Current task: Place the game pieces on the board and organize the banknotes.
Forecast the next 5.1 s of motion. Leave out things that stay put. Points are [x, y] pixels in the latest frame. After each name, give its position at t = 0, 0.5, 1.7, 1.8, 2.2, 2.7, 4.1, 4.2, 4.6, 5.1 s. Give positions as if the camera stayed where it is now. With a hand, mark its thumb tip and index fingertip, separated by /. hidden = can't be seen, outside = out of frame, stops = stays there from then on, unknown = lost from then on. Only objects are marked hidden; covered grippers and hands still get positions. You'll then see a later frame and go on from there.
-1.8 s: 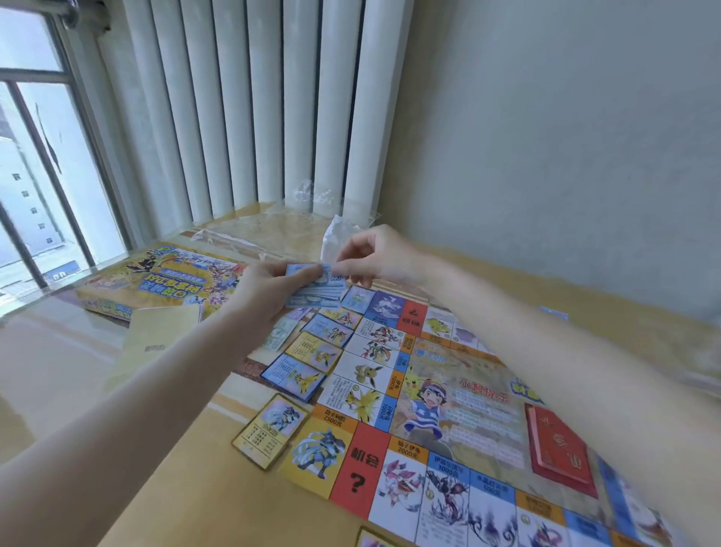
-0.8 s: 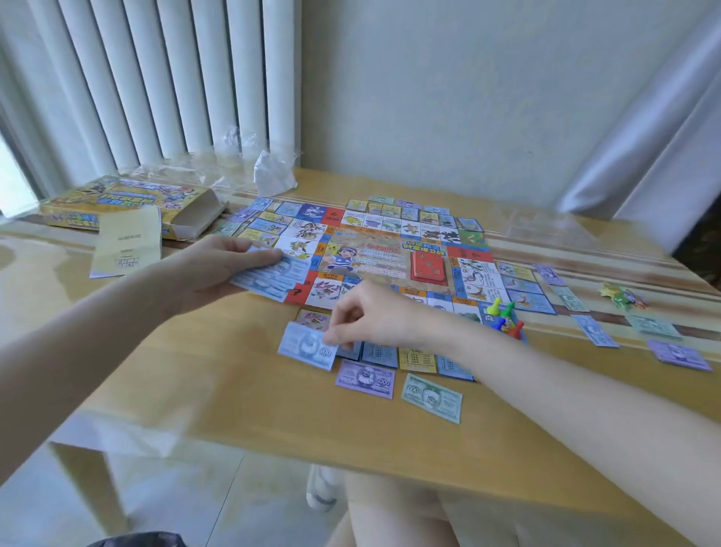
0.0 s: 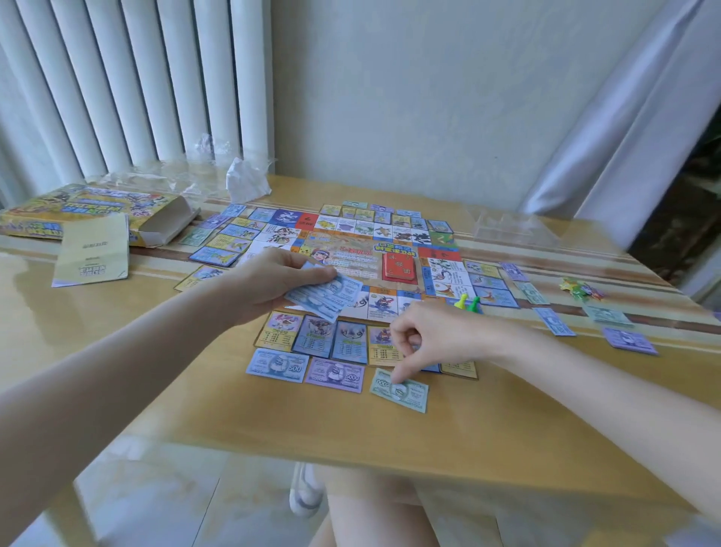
stack of blue banknotes: [327, 294] [340, 312] [557, 302] [586, 308] [652, 357] [665, 371] [645, 366] stops
stack of pink banknotes: [647, 424] [647, 424] [647, 424] [647, 424] [647, 424] [657, 424] [524, 278] [503, 256] [461, 218] [448, 226]
single pink banknote: hidden hidden hidden hidden hidden hidden [557, 278] [549, 263] [504, 245] [497, 250]
left hand: [334, 276]/[335, 283] [346, 292]/[344, 302] [547, 294]/[567, 303] [580, 295]/[596, 304] [623, 351]/[613, 343] [678, 432]/[636, 388] [532, 277]/[544, 280] [512, 255]/[520, 257] [467, 218]/[471, 217] [456, 226]/[457, 227]
right hand: [384, 380]/[412, 355] [381, 379]/[407, 354] [531, 320]/[539, 300] [555, 322]/[566, 304] [657, 352]/[648, 343] [662, 363]/[660, 352] [552, 280]/[552, 281] [544, 268]/[547, 266] [503, 245]/[502, 238] [493, 247]/[497, 234]

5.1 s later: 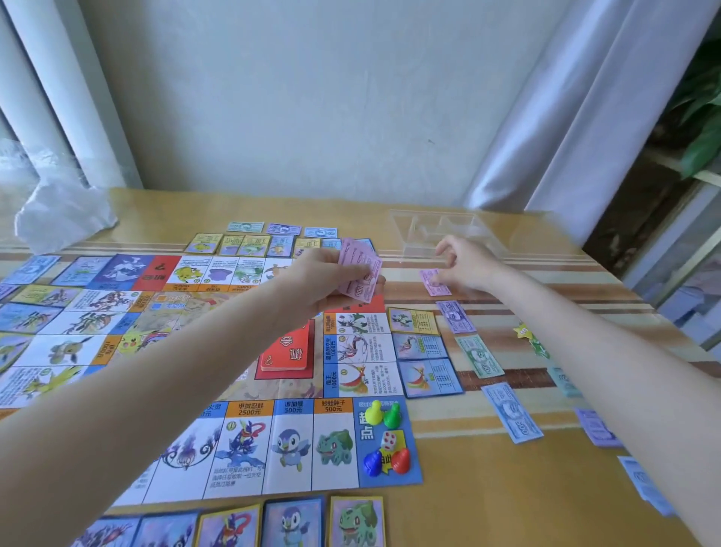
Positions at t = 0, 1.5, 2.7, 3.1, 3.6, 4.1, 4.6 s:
stack of pink banknotes: [358, 270] [154, 223] outside outside outside [251, 543] [392, 517]
left hand: [368, 272]/[371, 270] [169, 213]/[175, 214] outside outside outside [286, 546]/outside [392, 546]/outside
right hand: [429, 276]/[434, 257] [162, 218]/[177, 221] outside outside outside outside [387, 528]/[375, 485]

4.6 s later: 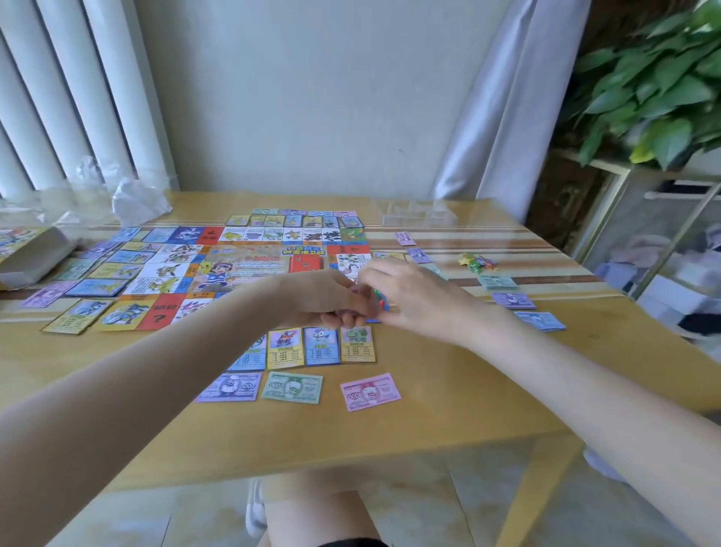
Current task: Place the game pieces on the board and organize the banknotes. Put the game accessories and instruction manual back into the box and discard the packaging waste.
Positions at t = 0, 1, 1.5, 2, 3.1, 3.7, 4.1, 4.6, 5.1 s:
stack of pink banknotes: [372, 300] [559, 352] [563, 351] [563, 351] hidden hidden hidden hidden hidden
pale yellow instruction manual: hidden hidden hidden hidden outside [269, 182] [410, 189] [405, 192] [405, 192]
left hand: [373, 315]/[371, 319] [509, 320]/[512, 313] [509, 322]/[519, 319] [451, 254]/[464, 256] outside [242, 190]/[242, 178] [343, 200]/[345, 196] [315, 197]/[321, 194] [247, 204]/[251, 198]
right hand: [370, 310]/[363, 291] [586, 354]/[570, 347] [571, 317]/[559, 310] [502, 253]/[489, 258] outside [300, 200]/[299, 184] [421, 201]/[423, 195] [367, 187]/[360, 186] [353, 211]/[351, 201]

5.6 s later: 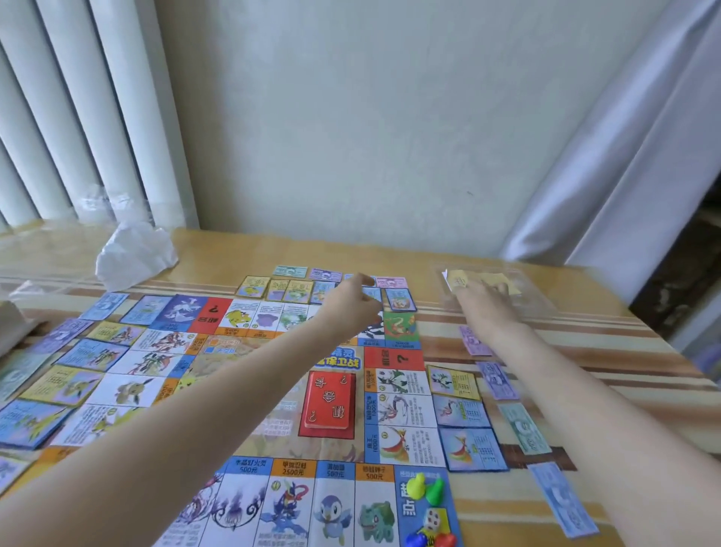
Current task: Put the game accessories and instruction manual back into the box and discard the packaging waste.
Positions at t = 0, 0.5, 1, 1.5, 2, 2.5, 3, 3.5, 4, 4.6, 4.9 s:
pale yellow instruction manual: [482, 282] [292, 231] [71, 282] [16, 332] outside outside outside outside hidden hidden hidden
clear plastic tray: [496, 291] [301, 242] [115, 299] [70, 334] [19, 340] [21, 321] [31, 323] [24, 323] [18, 282] hidden hidden
yellow game box: [11, 327] [11, 327] [11, 327] outside outside outside outside outside [17, 319] [34, 317] [63, 296]
left hand: [370, 302]/[373, 282] [262, 261]/[245, 255] outside/[12, 297] outside outside outside outside outside outside outside outside
right hand: [483, 301]/[457, 291] [310, 268]/[275, 257] [148, 270]/[208, 256] [106, 315]/[149, 297] [62, 313]/[81, 311] [55, 299]/[114, 267] [62, 305]/[132, 261] [60, 305]/[103, 278] outside/[12, 239] outside outside

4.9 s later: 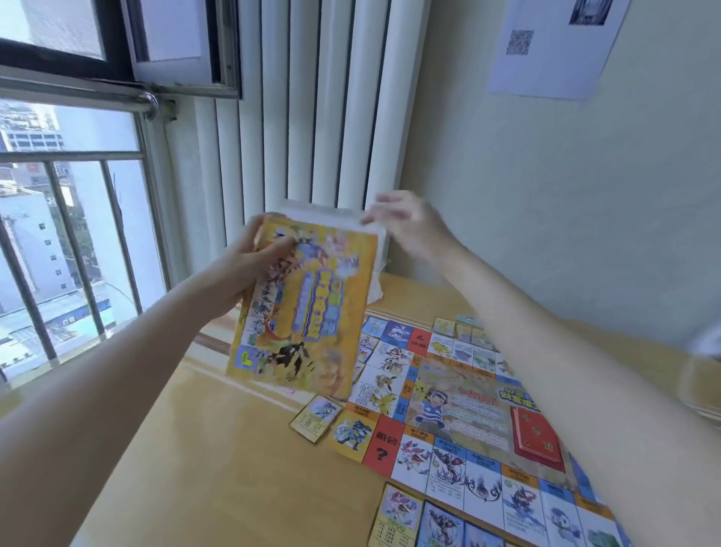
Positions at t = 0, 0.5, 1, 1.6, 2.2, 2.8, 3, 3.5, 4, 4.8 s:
yellow game box: [304, 305] [368, 325] [263, 332] [250, 332] [254, 332] [252, 333] [268, 290] [607, 323] outside outside
left hand: [297, 241]/[296, 227] [365, 248]/[357, 240] [241, 245]/[240, 244] [220, 250]/[226, 252] [249, 252]/[240, 232] [226, 242]/[232, 248] [210, 199]/[215, 197] [534, 305]/[528, 305] [714, 400]/[703, 397] [564, 349]/[561, 332]
right hand: [370, 209]/[358, 218] [404, 234]/[390, 234] [292, 260]/[279, 247] [281, 260]/[258, 256] [283, 257]/[261, 251] [263, 277]/[257, 263] [295, 253]/[284, 222] [672, 312]/[681, 318] outside [608, 353]/[593, 348]

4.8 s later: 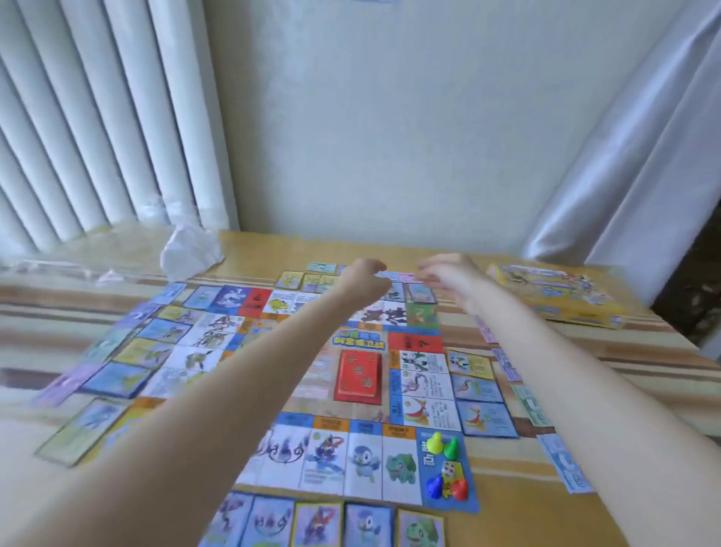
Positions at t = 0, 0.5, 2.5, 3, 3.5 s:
crumpled white and clear packaging waste: [190, 252] [190, 252] outside outside outside
left hand: [381, 281]/[383, 264] [113, 287]/[131, 270] unknown
right hand: [424, 276]/[416, 273] [155, 280]/[147, 274] outside unknown

